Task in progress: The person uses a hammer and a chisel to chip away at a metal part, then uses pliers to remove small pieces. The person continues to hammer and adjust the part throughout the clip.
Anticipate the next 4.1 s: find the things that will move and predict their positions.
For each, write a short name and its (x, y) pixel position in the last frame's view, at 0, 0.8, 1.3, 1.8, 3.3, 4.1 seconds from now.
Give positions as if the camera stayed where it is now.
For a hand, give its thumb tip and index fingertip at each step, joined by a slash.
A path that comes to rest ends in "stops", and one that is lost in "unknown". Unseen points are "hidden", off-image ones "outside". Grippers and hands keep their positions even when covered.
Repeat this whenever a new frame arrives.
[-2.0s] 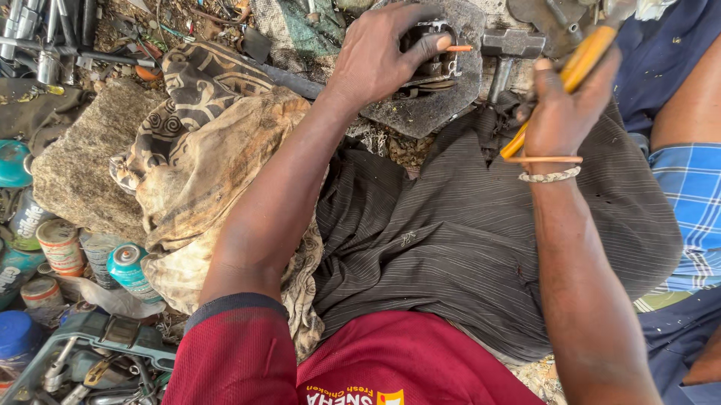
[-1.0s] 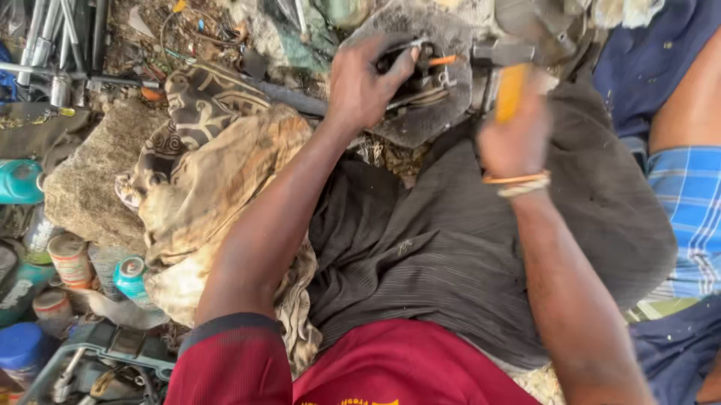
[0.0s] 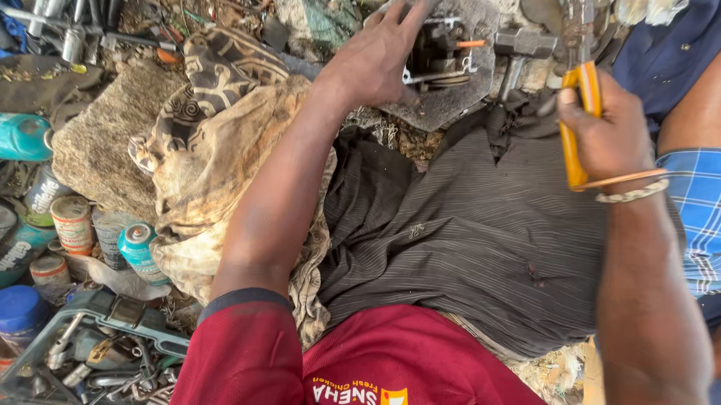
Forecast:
yellow-handled pliers: (580, 84) (524, 111) (525, 124) (515, 136) (519, 139) (522, 112)
left hand: (406, 106)/(429, 2) (418, 82)/(422, 21) (421, 83)/(419, 36) (420, 81)/(429, 30) (410, 60)/(457, 20) (411, 91)/(449, 5)
right hand: (558, 101)/(557, 99) (527, 132)/(527, 114) (529, 142)/(532, 121) (521, 155)/(522, 131) (515, 163)/(521, 131) (516, 133)/(523, 106)

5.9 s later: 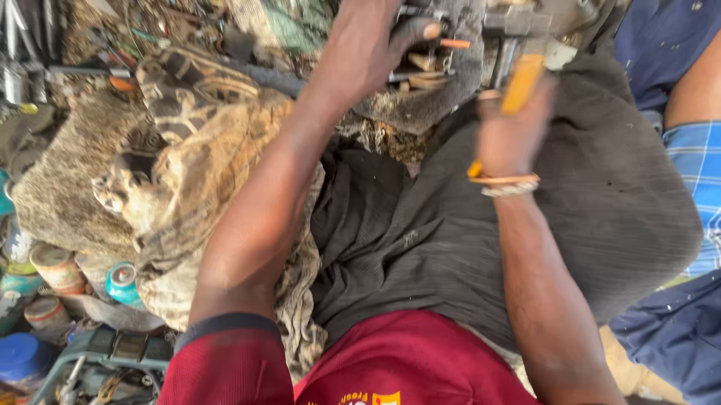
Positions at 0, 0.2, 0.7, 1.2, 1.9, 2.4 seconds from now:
yellow-handled pliers: (523, 81) (546, 95) (548, 76) (483, 77) (483, 71) (499, 81)
metal engine cylinder head with orange pin: (417, 51) (418, 47) (413, 50) (428, 45) (415, 46) (431, 41)
right hand: (491, 94)/(547, 62) (504, 94)/(557, 69) (514, 80)/(552, 57) (486, 96)/(501, 74) (498, 92)/(523, 67) (488, 88)/(506, 82)

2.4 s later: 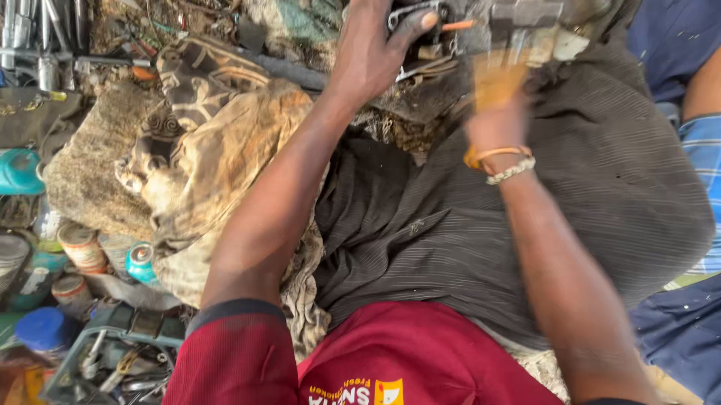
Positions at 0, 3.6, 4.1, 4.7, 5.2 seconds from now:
yellow-handled pliers: (496, 79) (512, 116) (522, 122) (544, 116) (561, 160)
metal engine cylinder head with orange pin: (421, 43) (413, 62) (419, 64) (426, 70) (445, 90)
left hand: (421, 27)/outside (453, 43)/(429, 16) (446, 36)/(429, 17) (447, 51)/(429, 32) (470, 83)/(451, 64)
right hand: (485, 86)/(503, 79) (505, 125)/(490, 133) (505, 153)/(509, 135) (550, 157)/(550, 120) (542, 186)/(544, 170)

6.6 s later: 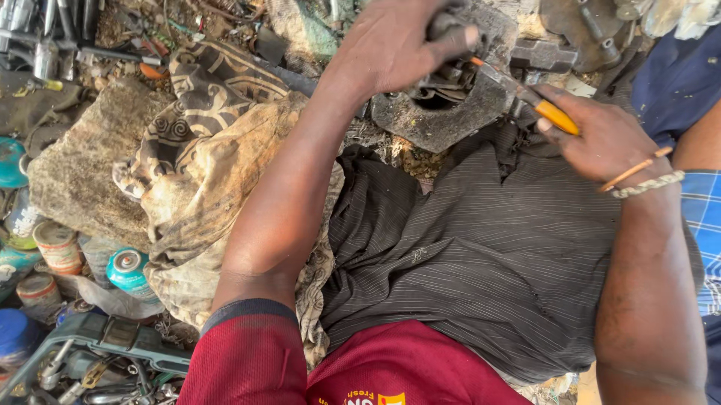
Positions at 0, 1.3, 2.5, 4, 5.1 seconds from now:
yellow-handled pliers: (545, 109) (543, 100) (547, 94) (486, 148) (471, 144)
metal engine cylinder head with orange pin: (442, 58) (435, 64) (450, 53) (449, 57) (465, 49)
left hand: (469, 44)/outside (421, 50)/(430, 6) (444, 36)/(443, 27) (485, 14)/(463, 7) (492, 11)/(481, 0)
right hand: (539, 129)/(541, 87) (546, 114)/(546, 82) (560, 114)/(554, 73) (492, 158)/(472, 148) (468, 155)/(447, 158)

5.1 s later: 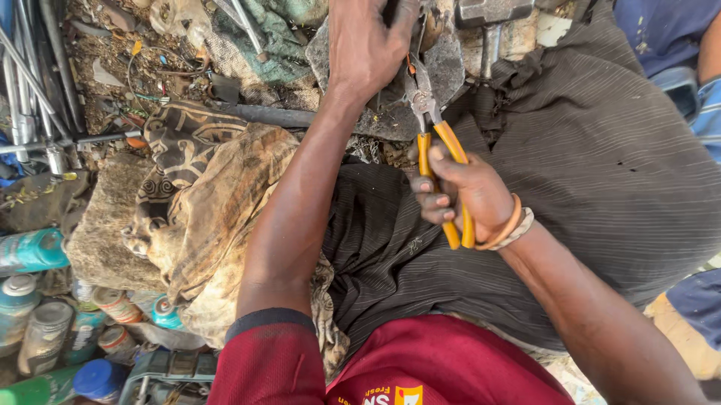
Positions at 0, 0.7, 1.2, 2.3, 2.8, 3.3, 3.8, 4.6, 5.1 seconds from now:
yellow-handled pliers: (435, 137) (433, 144) (449, 142) (434, 157) (447, 148) (483, 125) (515, 118) (486, 69) (474, 87)
metal engine cylinder head with orange pin: (400, 45) (406, 33) (403, 49) (390, 56) (386, 66) (396, 62) (405, 72) (393, 84) (392, 78)
left hand: (411, 1)/outside outside (413, 3)/outside (399, 1)/outside (385, 8)/outside (374, 101)/(361, 13) (415, 114)/(393, 13) (394, 102)/(359, 25) (372, 39)/(361, 31)
right hand: (434, 150)/(416, 157) (440, 166)/(415, 168) (445, 170)/(439, 162) (425, 193)/(419, 160) (436, 186)/(429, 160) (478, 160)/(485, 111) (517, 152)/(515, 126) (482, 91)/(478, 61) (470, 105)/(462, 84)

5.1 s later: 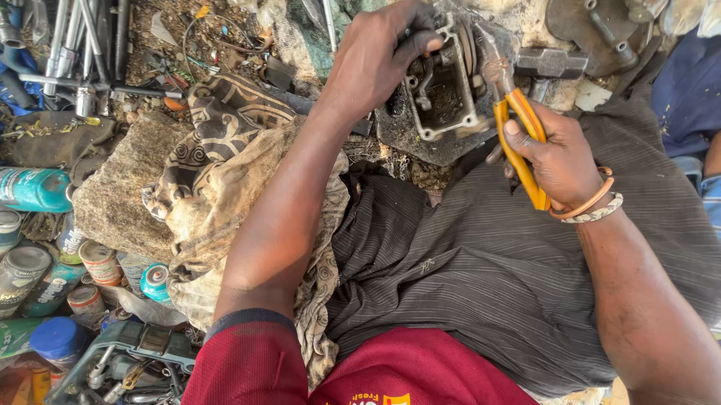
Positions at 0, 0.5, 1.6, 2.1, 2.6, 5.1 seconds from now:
yellow-handled pliers: (510, 110) (515, 114) (539, 106) (539, 106) (521, 119) (488, 104)
metal engine cylinder head with orange pin: (439, 81) (434, 96) (435, 98) (434, 100) (434, 103) (443, 95)
left hand: (432, 38)/(423, 29) (458, 40)/(458, 33) (464, 48)/(456, 43) (465, 45)/(455, 41) (465, 46)/(453, 40) (457, 30)/(454, 31)
right hand: (504, 126)/(498, 106) (504, 132)/(497, 113) (528, 121)/(526, 97) (531, 121)/(530, 93) (517, 133)/(520, 106) (526, 131)/(527, 107)

